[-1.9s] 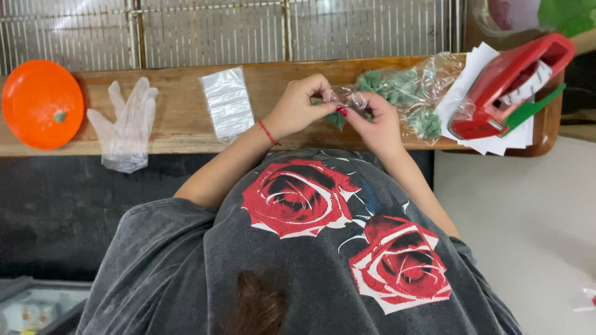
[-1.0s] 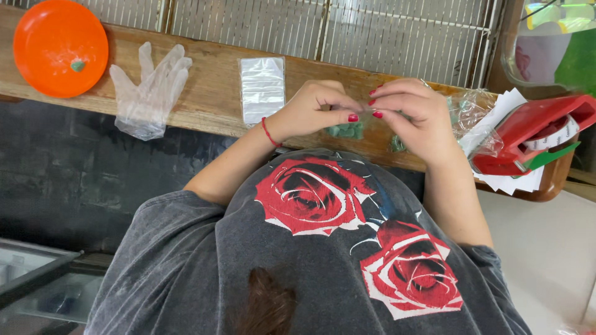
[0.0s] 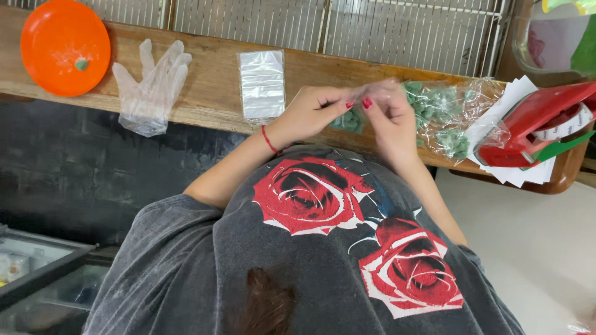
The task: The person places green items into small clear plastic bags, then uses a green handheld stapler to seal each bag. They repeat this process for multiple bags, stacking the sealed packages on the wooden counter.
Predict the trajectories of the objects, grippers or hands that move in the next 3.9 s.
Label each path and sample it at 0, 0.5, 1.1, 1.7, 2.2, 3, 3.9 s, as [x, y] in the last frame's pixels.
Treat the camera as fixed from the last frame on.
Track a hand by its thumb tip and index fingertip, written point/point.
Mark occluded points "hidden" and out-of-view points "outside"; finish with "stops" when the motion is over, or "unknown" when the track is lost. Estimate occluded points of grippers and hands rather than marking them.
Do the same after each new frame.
small clear bag of green pieces: [359, 107] [352, 110] [365, 103] [348, 115] [346, 112] [348, 108] [348, 117]
left hand: [352, 102]/[362, 96] [353, 102]/[361, 101] [355, 105]/[363, 93] [339, 113]/[344, 106] [342, 110]/[344, 93] [340, 101]/[348, 91] [331, 103]/[339, 104]
right hand: [368, 96]/[361, 99] [367, 96]/[365, 87] [379, 98]/[374, 91] [363, 107]/[361, 99] [359, 107]/[355, 105] [360, 106]/[361, 97] [369, 108]/[373, 99]

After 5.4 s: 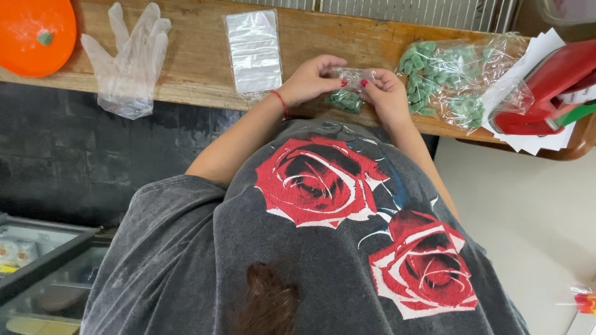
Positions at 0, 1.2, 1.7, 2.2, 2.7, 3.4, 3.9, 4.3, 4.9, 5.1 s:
small clear bag of green pieces: [349, 90] [347, 94] [343, 97] [345, 97] [326, 98] [323, 100] [343, 100] [359, 96] stops
green handheld stapler: [575, 114] [575, 114] [575, 114] [575, 114] [554, 120] [585, 183] [512, 102] [408, 62] [402, 68] [401, 68]
left hand: [342, 83]/[347, 64] [346, 88]/[346, 80] [342, 87]/[343, 82] [344, 86]/[342, 83] [318, 87]/[320, 87] [317, 87]/[320, 87] [337, 86]/[338, 87] [360, 81]/[363, 82] [363, 80]/[366, 83] [366, 81]/[366, 82]
right hand: [361, 82]/[363, 76] [368, 88]/[366, 88] [357, 87]/[357, 81] [372, 110]/[384, 86] outside/[595, 128] outside [561, 115]/[564, 93] [452, 36]/[431, 27] [432, 42]/[422, 36] [440, 43]/[421, 40]

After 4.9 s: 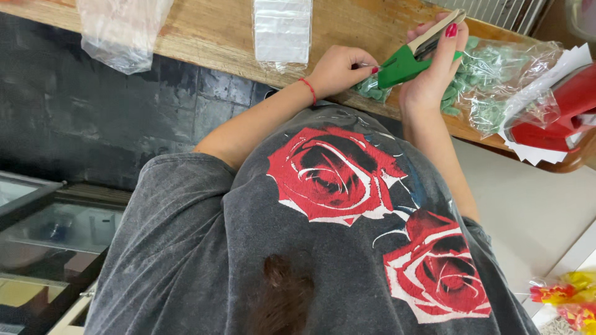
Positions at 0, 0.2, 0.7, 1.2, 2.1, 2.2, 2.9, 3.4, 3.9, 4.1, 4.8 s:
small clear bag of green pieces: [373, 87] [373, 87] [372, 91] [353, 81] [289, 55] stops
small clear bag of green pieces: [438, 51] [438, 51] [438, 51] [438, 51] [438, 51] [422, 52] [390, 43] [375, 67] [385, 80] [382, 86] [380, 92]
green handheld stapler: [416, 56] [416, 57] [414, 65] [474, 88] [590, 145] [576, 135] [577, 117] [582, 138] stops
left hand: [375, 69]/[377, 72] [377, 70]/[377, 71] [374, 77]/[368, 74] [349, 67]/[344, 64] [393, 75]/[401, 48] [424, 74]/[434, 20] [387, 28]/[394, 30] [376, 46]/[401, 44] [379, 87]/[390, 62] [382, 68]/[377, 63] [353, 79]/[344, 76]
right hand: [451, 29]/[439, 22] [460, 29]/[438, 26] [465, 30]/[440, 47] [569, 89]/[528, 59] outside outside outside [411, 91]/[416, 58] [398, 83]/[401, 76] [396, 88]/[410, 80] [407, 106]/[418, 101]

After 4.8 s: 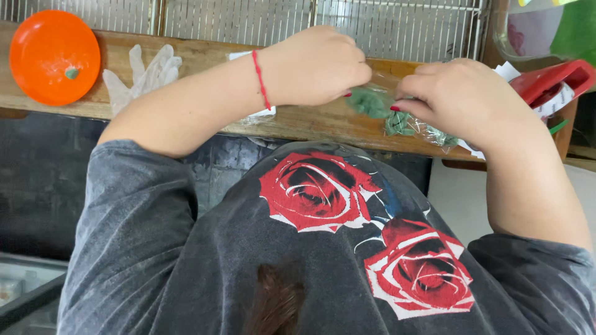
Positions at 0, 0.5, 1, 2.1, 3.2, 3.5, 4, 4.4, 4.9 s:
small clear bag of green pieces: [373, 97] [369, 96] [358, 98] [355, 101] [351, 99] [350, 103] [352, 105] [353, 102] [353, 101]
left hand: [351, 84]/[342, 82] [356, 88]/[344, 85] [348, 93]/[345, 94] [349, 95]/[357, 95] [342, 87]/[354, 79] [342, 84]/[350, 74] [331, 87]/[340, 88] [345, 89]/[345, 85] [345, 95]/[349, 74]
right hand: [398, 107]/[407, 103] [399, 87]/[400, 86] [357, 103]/[362, 68] [368, 94]/[367, 89] [368, 91]/[367, 87] [368, 93]/[367, 89] [375, 101]/[374, 96] [364, 98]/[369, 83] [367, 97]/[368, 86]

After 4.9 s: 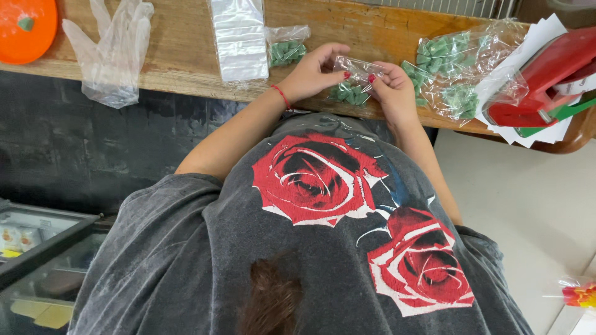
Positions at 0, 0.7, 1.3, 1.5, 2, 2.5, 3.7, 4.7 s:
small clear bag of green pieces: [355, 82] [358, 85] [361, 85] [362, 86] [392, 85] [401, 107] [364, 91] [365, 85]
green handheld stapler: [557, 115] [557, 115] [557, 115] [557, 115] [557, 115] [554, 118] [532, 133] [397, 60]
left hand: [346, 75]/[350, 51] [338, 69]/[340, 70] [343, 74]/[341, 67] [346, 73]/[348, 54] [350, 76]/[352, 72] [337, 69]/[336, 67] [332, 75]/[331, 74] [358, 74]/[358, 76]
right hand: [369, 77]/[371, 66] [377, 82]/[379, 81] [372, 83]/[382, 74] [374, 80]/[381, 75] [385, 92]/[395, 78] outside outside/[588, 110] [429, 33]/[414, 26]

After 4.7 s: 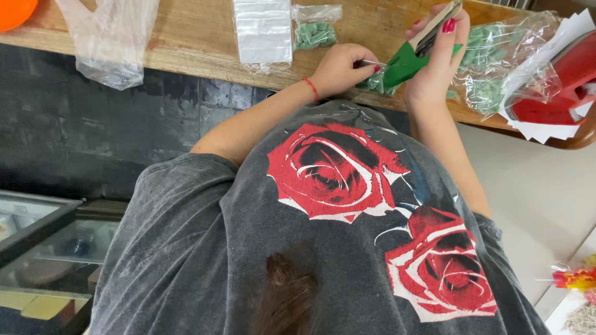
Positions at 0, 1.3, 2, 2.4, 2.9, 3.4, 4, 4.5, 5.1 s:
small clear bag of green pieces: [378, 80] [317, 59] [300, 39] [275, 52] stops
small clear bag of green pieces: [437, 77] [437, 77] [437, 77] [437, 77] [387, 77] [364, 62] [357, 71] [353, 78] [351, 82]
green handheld stapler: [416, 52] [475, 104] [508, 123] outside outside outside outside stops
left hand: [376, 68]/[376, 70] [306, 52]/[306, 56] [319, 65]/[320, 23] [378, 74]/[387, 56] [387, 77]/[390, 69] [359, 64]/[352, 61] [346, 77]/[338, 71] [344, 84]/[338, 75] [338, 88]/[336, 81]
right hand: [450, 23]/[434, 16] [558, 110]/[534, 74] outside/[573, 97] outside outside outside [408, 106]/[438, 71] [366, 96]/[366, 63] [368, 96]/[356, 87]

